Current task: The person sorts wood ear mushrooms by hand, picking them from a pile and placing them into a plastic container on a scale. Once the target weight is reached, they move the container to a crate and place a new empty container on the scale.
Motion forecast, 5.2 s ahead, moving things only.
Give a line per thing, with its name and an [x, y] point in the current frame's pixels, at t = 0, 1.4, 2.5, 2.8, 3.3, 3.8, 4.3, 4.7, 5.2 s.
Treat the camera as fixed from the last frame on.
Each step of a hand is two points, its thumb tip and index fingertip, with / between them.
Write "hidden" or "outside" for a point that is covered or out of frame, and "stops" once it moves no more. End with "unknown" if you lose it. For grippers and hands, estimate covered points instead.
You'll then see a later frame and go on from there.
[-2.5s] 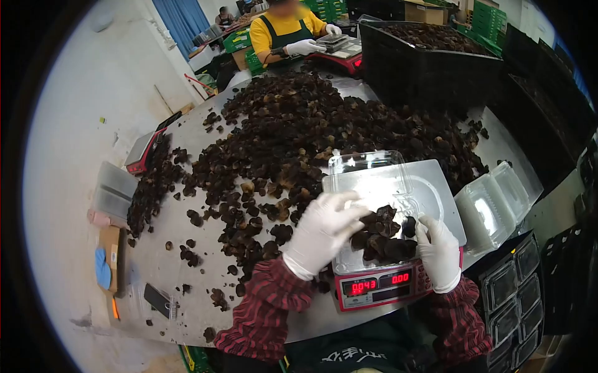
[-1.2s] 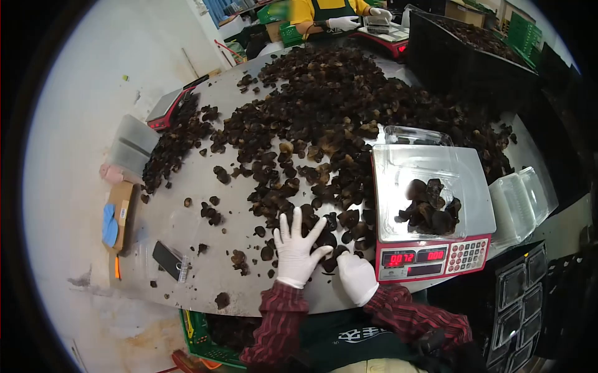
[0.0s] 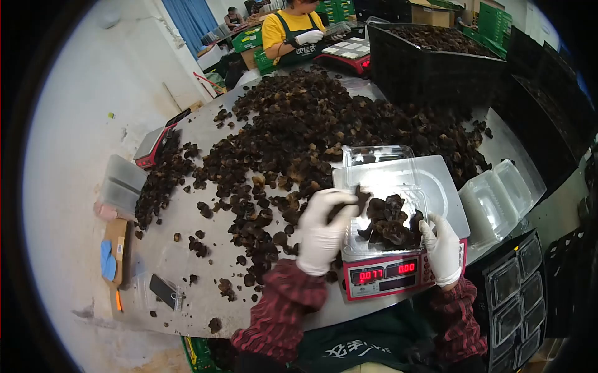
clear plastic clamshell container: [385, 207] [384, 207] [384, 207] [384, 206] [383, 207] [383, 207] [381, 206] [382, 204] [379, 223]
handful of dark wood ear mushrooms: [349, 203] [377, 223] hidden hidden hidden hidden hidden hidden hidden
left hand: [353, 211]/[350, 200] [318, 242]/[323, 227] [361, 244]/[354, 206] [369, 238]/[372, 211] [306, 251]/[309, 241] [321, 221]/[321, 208] [339, 177]/[339, 167] [326, 167]/[330, 150] [346, 250]/[339, 233]
right hand: [422, 226]/[432, 216] [434, 224]/[440, 216] [436, 232]/[439, 230] [427, 229]/[427, 235] [438, 232]/[437, 246] [439, 234]/[437, 242] [444, 237]/[441, 243] [456, 228]/[443, 240] [424, 243]/[418, 256]

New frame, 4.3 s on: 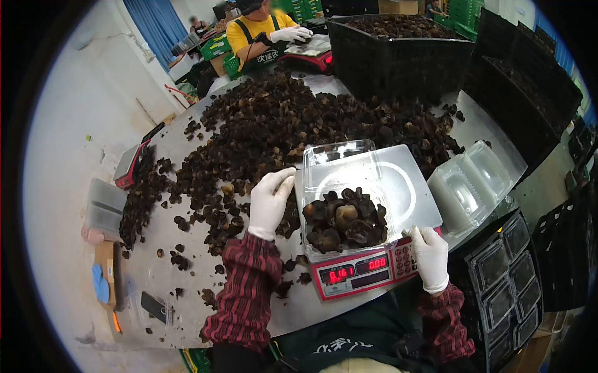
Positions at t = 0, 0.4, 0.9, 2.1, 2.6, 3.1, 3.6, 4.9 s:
clear plastic clamshell container: [345, 203] [345, 201] [344, 221] [501, 303] hidden hidden hidden hidden
clear plastic clamshell container: hidden hidden hidden [469, 186] [469, 186] [468, 182] [347, 193] [319, 211]
left hand: [294, 181]/[293, 170] [277, 173]/[283, 155] [308, 252]/[299, 236] [372, 326]/[380, 312] [348, 326]/[356, 316] [229, 260]/[228, 252] [228, 234]/[227, 231] [253, 312]/[244, 295]
right hand: [411, 230]/[409, 236] [421, 220]/[410, 234] [388, 238]/[385, 251] [488, 308]/[484, 309] [460, 204]/[463, 204] [479, 190]/[488, 200] [369, 239]/[375, 227] [271, 286]/[270, 284]

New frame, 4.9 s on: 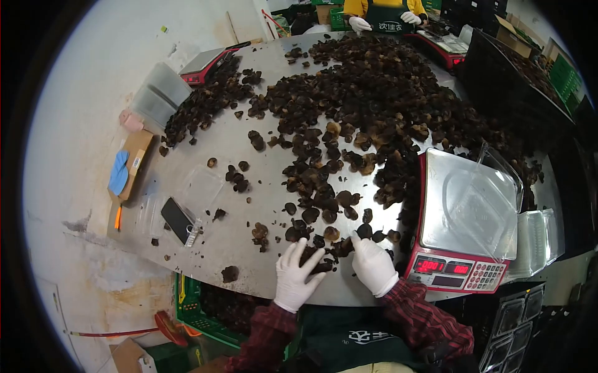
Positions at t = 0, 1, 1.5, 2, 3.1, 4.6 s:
small dark wood ear mushroom: [346, 247] [488, 221] [446, 226] stops
small bunch of wood ear mushrooms: [313, 258] [306, 179] [459, 195] [469, 223] stops
left hand: [317, 272]/[322, 251] [307, 181]/[311, 173] [441, 196]/[454, 185] [340, 171]/[349, 161] [242, 264]/[241, 258] [287, 193]/[291, 178]
right hand: [357, 251]/[358, 249] [478, 215]/[486, 210] [480, 228]/[481, 234] [453, 256]/[456, 253] [352, 287]/[362, 293] [348, 231]/[353, 234]

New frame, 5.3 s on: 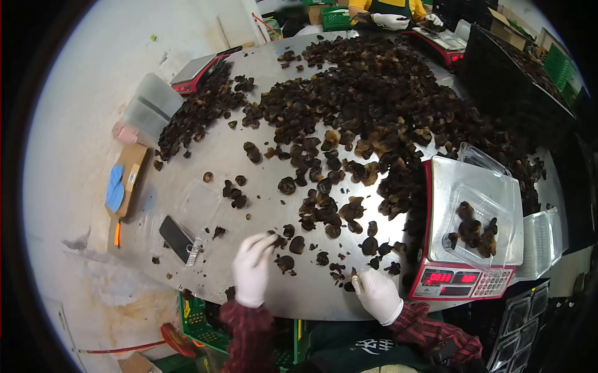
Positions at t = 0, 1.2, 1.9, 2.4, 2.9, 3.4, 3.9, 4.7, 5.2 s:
handful of dark wood ear mushrooms: [276, 241] [459, 217] [460, 235] hidden hidden hidden hidden hidden hidden
handful of brown wood ear mushrooms: hidden hidden [405, 190] [313, 205] [304, 233] [304, 242] [322, 250] [349, 270] [352, 274]
left hand: [270, 250]/[272, 239] [482, 247]/[492, 226] [408, 204]/[409, 187] [296, 194]/[302, 184] [276, 223]/[293, 212] [284, 234]/[294, 221] [296, 239]/[314, 227] [327, 254]/[344, 241] [318, 266]/[321, 252]
right hand: [352, 280]/[360, 280] [501, 241]/[499, 240] [509, 234]/[502, 239] [504, 263]/[504, 264] [342, 254]/[353, 224] [358, 243]/[361, 231] [476, 233]/[491, 221] [349, 258]/[358, 247] [324, 277]/[318, 268]

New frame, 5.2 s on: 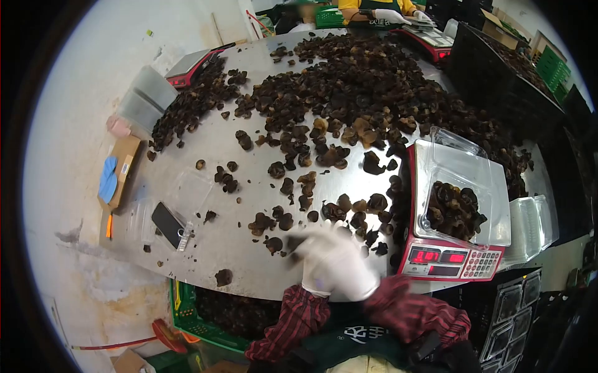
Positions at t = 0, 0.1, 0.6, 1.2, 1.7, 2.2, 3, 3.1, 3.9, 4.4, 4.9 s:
handful of brown wood ear mushrooms: [339, 248] [339, 248] [329, 258] hidden hidden hidden hidden hidden hidden hidden hidden
wood ear mushroom scraps: hidden hidden hidden [363, 220] [363, 220] [363, 220] [363, 220] [363, 220] [344, 225] [217, 266] [213, 309]
left hand: [306, 244]/[309, 231] [302, 257]/[292, 236] [306, 239]/[330, 224] [339, 230]/[340, 212] [328, 209]/[330, 195] [478, 211]/[487, 199] [450, 190]/[461, 186] [442, 189]/[453, 184] [378, 223]/[380, 206] [236, 254]/[230, 250] [318, 264]/[313, 242]
right hand: [311, 245]/[305, 238] [289, 271]/[288, 246] [346, 240]/[346, 237] [407, 248]/[409, 248] [508, 235]/[513, 230] [486, 222]/[494, 216] [501, 221]/[504, 217] [505, 221]/[507, 218] [487, 246]/[486, 240] [354, 290]/[358, 282] [346, 278]/[349, 278]

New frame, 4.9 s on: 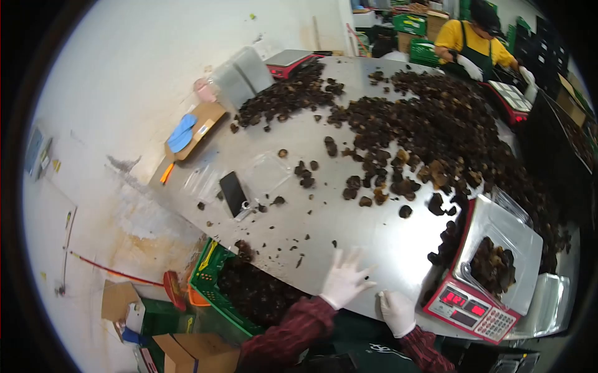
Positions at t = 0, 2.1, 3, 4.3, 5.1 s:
heap of wood ear mushrooms: [374, 163] [398, 137] [400, 224] [390, 226] [390, 226]
light brown wood ear mushroom: hidden hidden [426, 167] [408, 166] hidden
left hand: [363, 275]/[366, 255] [401, 140]/[400, 129] [410, 238]/[410, 232] [410, 172]/[407, 165] [323, 251]/[326, 233]

